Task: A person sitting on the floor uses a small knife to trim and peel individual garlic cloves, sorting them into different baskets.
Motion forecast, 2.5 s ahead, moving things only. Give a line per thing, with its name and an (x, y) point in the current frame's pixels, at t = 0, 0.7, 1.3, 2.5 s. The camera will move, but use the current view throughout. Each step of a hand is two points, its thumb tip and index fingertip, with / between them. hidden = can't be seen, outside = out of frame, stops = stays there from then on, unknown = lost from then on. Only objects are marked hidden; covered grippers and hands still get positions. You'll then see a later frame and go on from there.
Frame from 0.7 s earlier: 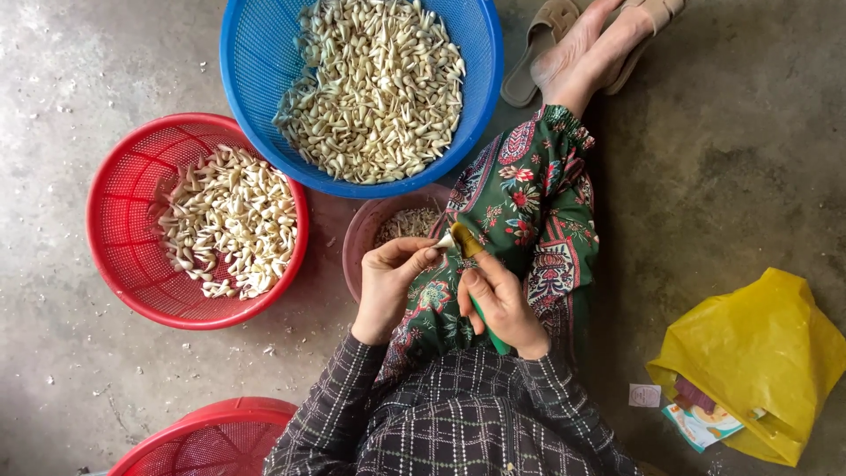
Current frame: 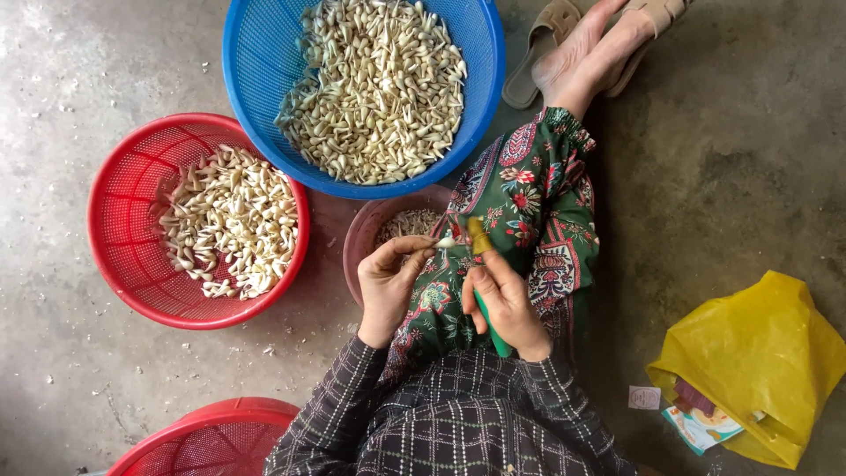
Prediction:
small green-handled knife: (477, 297) (467, 302) (463, 302) (454, 275)
left hand: (436, 252)/(432, 246) (436, 245)/(422, 228) (438, 250)/(429, 242) (324, 131)/(322, 123)
right hand: (480, 271)/(469, 237) (460, 281)/(454, 236) (461, 281)/(454, 239) (448, 246)/(445, 227)

